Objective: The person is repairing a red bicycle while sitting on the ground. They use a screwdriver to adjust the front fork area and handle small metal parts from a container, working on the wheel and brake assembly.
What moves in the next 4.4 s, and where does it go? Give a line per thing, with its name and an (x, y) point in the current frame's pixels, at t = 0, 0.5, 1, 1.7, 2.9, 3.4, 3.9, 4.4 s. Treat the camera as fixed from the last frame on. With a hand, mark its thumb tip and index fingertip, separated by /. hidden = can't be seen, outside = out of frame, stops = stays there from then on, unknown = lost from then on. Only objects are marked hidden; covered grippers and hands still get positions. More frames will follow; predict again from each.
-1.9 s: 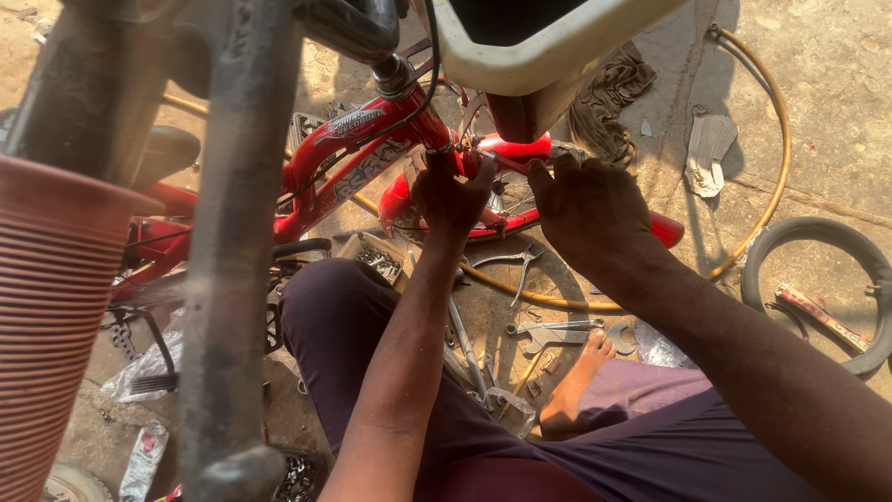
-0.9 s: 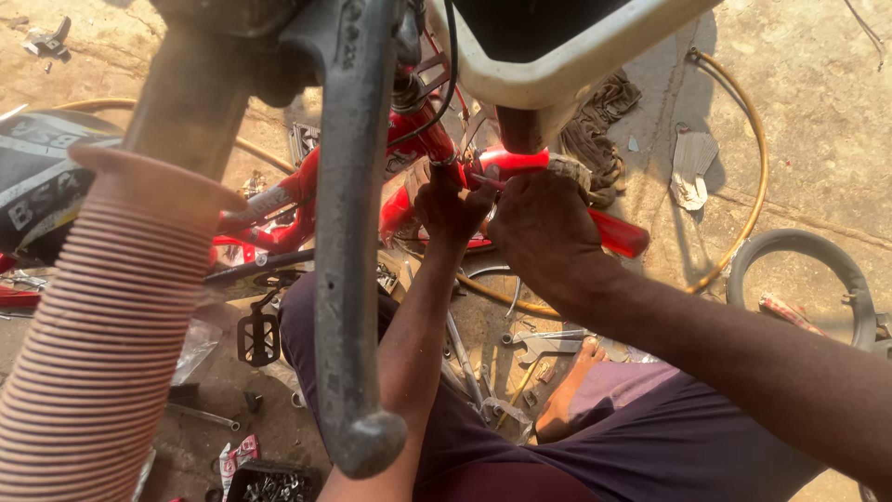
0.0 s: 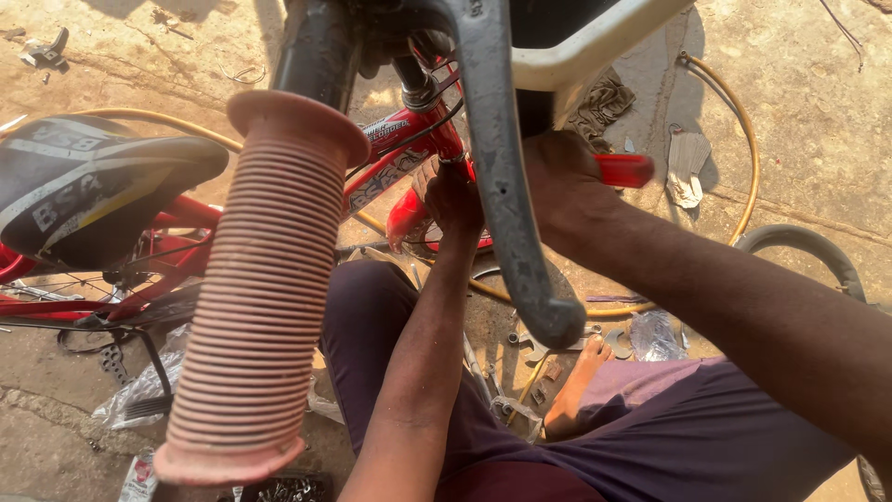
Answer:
red-handled screwdriver: (596, 169) (549, 229) (617, 200) (585, 201) (617, 171) (635, 165) (638, 173) (562, 227)
red bicycle with basket: (365, 188) (352, 185) (320, 211) (352, 199) (373, 182) (344, 202) (340, 211) (350, 213)
left hand: (480, 166)/(463, 174) (488, 178)/(464, 183) (496, 179)/(461, 180) (483, 177)/(458, 182) (483, 176)/(466, 180) (481, 182)/(460, 187) (476, 190)/(453, 195) (483, 185)/(457, 186)
right hand: (525, 184)/(544, 180) (500, 226)/(511, 209) (529, 208)/(536, 190) (523, 210)/(528, 192) (533, 188)/(538, 185) (536, 183)/(542, 179) (530, 189)/(539, 191) (532, 254)/(533, 250)

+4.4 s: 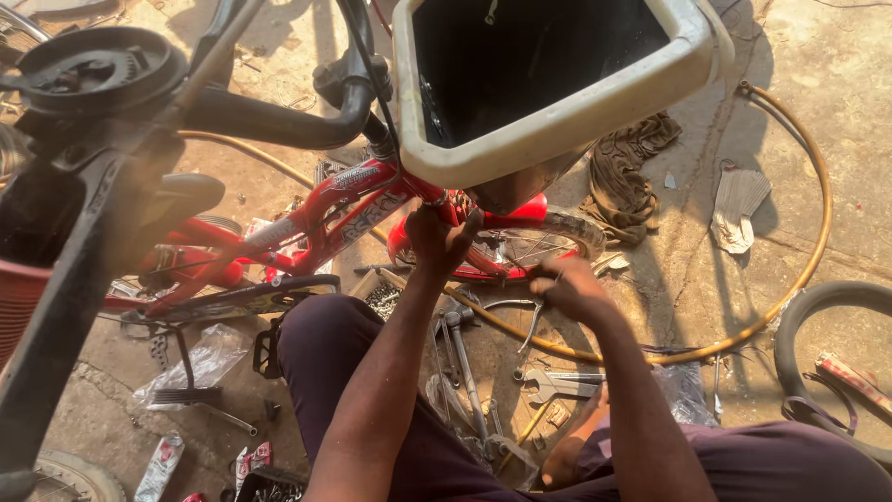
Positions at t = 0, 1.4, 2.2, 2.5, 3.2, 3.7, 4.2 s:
red-handled screwdriver: (546, 271) (500, 395) (488, 415) stops
small metal socket wrench: hidden hidden (529, 308) (519, 289) (486, 227) stops
left hand: (479, 213)/(454, 211) (489, 202)/(462, 208) (486, 208)/(461, 199) (489, 208)/(464, 205) (492, 223)/(465, 203) (490, 220)/(475, 212) (492, 226)/(473, 218)
right hand: (533, 287)/(536, 282) (508, 400)/(509, 387) (524, 321)/(525, 318) (522, 233)/(518, 189) (494, 235)/(494, 203) (503, 234)/(496, 207) (497, 230)/(492, 201)

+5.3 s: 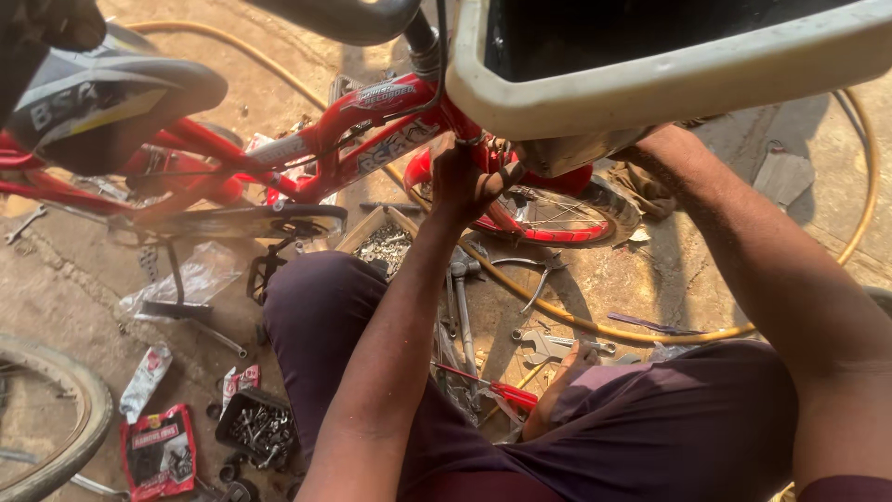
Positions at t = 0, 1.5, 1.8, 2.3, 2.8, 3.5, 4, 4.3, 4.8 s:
right hand: (578, 124)/(568, 105) (578, 123)/(575, 105) (580, 125)/(578, 107) (571, 135)/(569, 119) (585, 119)/(586, 103) (584, 127)/(584, 112) (577, 127)/(578, 112) (568, 141)/(569, 127) (598, 115)/(602, 101)

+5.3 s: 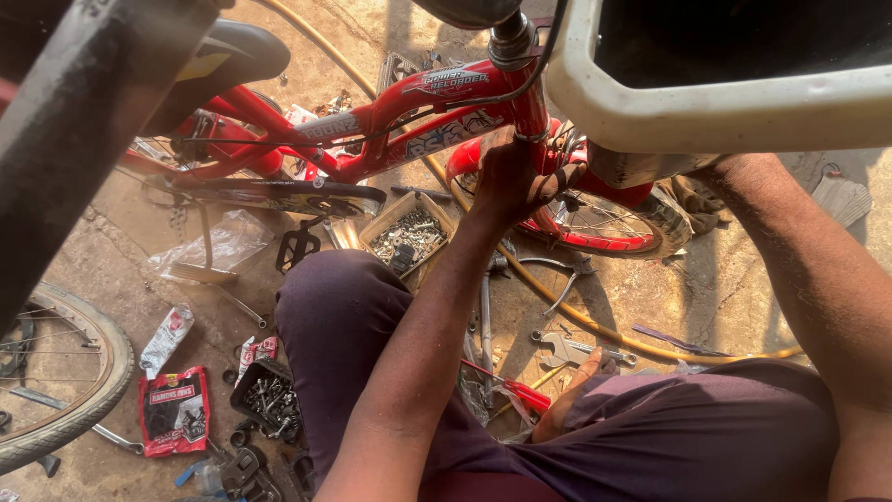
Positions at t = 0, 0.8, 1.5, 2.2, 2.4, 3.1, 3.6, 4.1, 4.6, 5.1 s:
red bicycle with basket: (404, 148) (405, 143) (428, 144) (421, 150) (409, 151) (406, 148) (406, 141) (400, 142) (403, 141) (408, 148)
small metal socket wrench: hidden hidden hidden (636, 195) (592, 223) (566, 223) (580, 215) (617, 196) (558, 236) (600, 207)
left hand: (582, 167)/(540, 148) (582, 167)/(543, 152) (562, 226)/(528, 208) (571, 214)/(570, 191) (566, 211)/(559, 184) (548, 222)/(560, 198) (538, 212)/(549, 201) (546, 218)/(558, 202) (547, 214)/(552, 206) (550, 212)/(554, 197)
right hand: (648, 119)/(654, 106) (640, 126)/(646, 114) (722, 155)/(724, 150) (634, 217)/(631, 208) (595, 241)/(596, 231) (566, 218)/(556, 209) (585, 234)/(588, 230) (597, 209)/(592, 209) (587, 209)/(575, 207) (574, 203)/(573, 217)

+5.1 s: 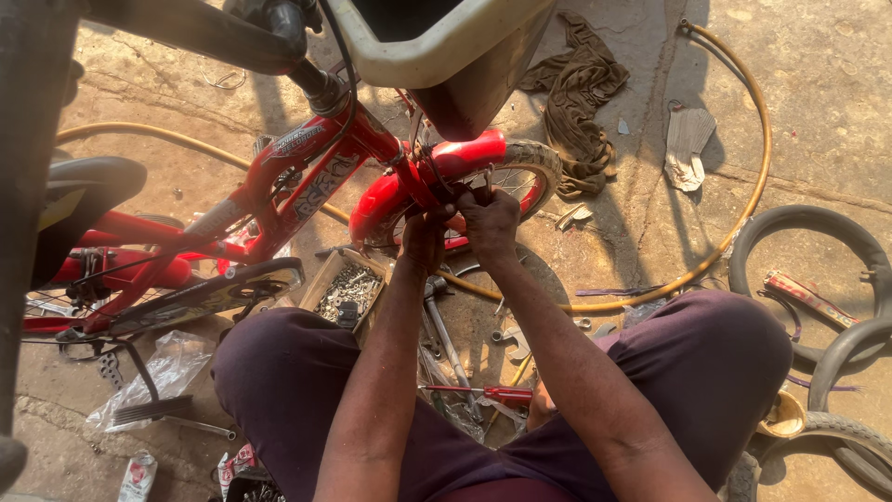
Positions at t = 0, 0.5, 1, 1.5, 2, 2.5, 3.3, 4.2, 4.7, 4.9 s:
small metal socket wrench: (484, 187) (454, 205) (464, 219) (463, 223) (483, 205) (481, 206) (503, 210) hidden hidden hidden
left hand: (449, 209)/(448, 195) (437, 194)/(442, 189) (439, 195)/(449, 193) (440, 196)/(448, 194) (441, 194)/(451, 194) (438, 195)/(447, 194) (444, 197)/(454, 191) (465, 208)/(462, 197) stops
right hand: (462, 192)/(467, 204) (452, 203)/(465, 195) (466, 193)/(468, 200) (478, 193)/(466, 199) (475, 188)/(462, 196) (471, 190)/(465, 200) (475, 199)/(482, 192) (435, 148)/(450, 126) (436, 140)/(442, 126) (434, 136)/(443, 129)

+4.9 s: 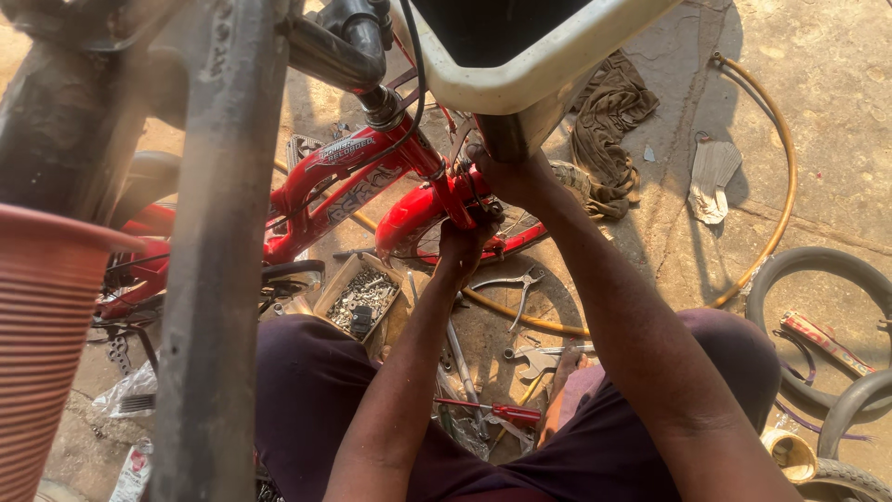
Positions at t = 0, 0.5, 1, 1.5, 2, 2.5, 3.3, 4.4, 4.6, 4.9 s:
left hand: (495, 225)/(493, 213) (459, 221)/(445, 214) (470, 195)/(421, 186) (478, 198)/(454, 197) (485, 201)/(458, 194) (485, 202)/(460, 192) (489, 200)/(459, 180) (501, 236)/(469, 227) (498, 213)/(486, 210) (495, 212)/(487, 208)
right hand: (474, 149)/(482, 144) (474, 164)/(482, 160) (474, 157)/(475, 145) (473, 157)/(474, 146) (498, 141)/(490, 115) (500, 151)/(489, 138) (485, 151)/(476, 141) (531, 168)/(525, 157) (491, 183)/(485, 160) (485, 174)/(470, 152)

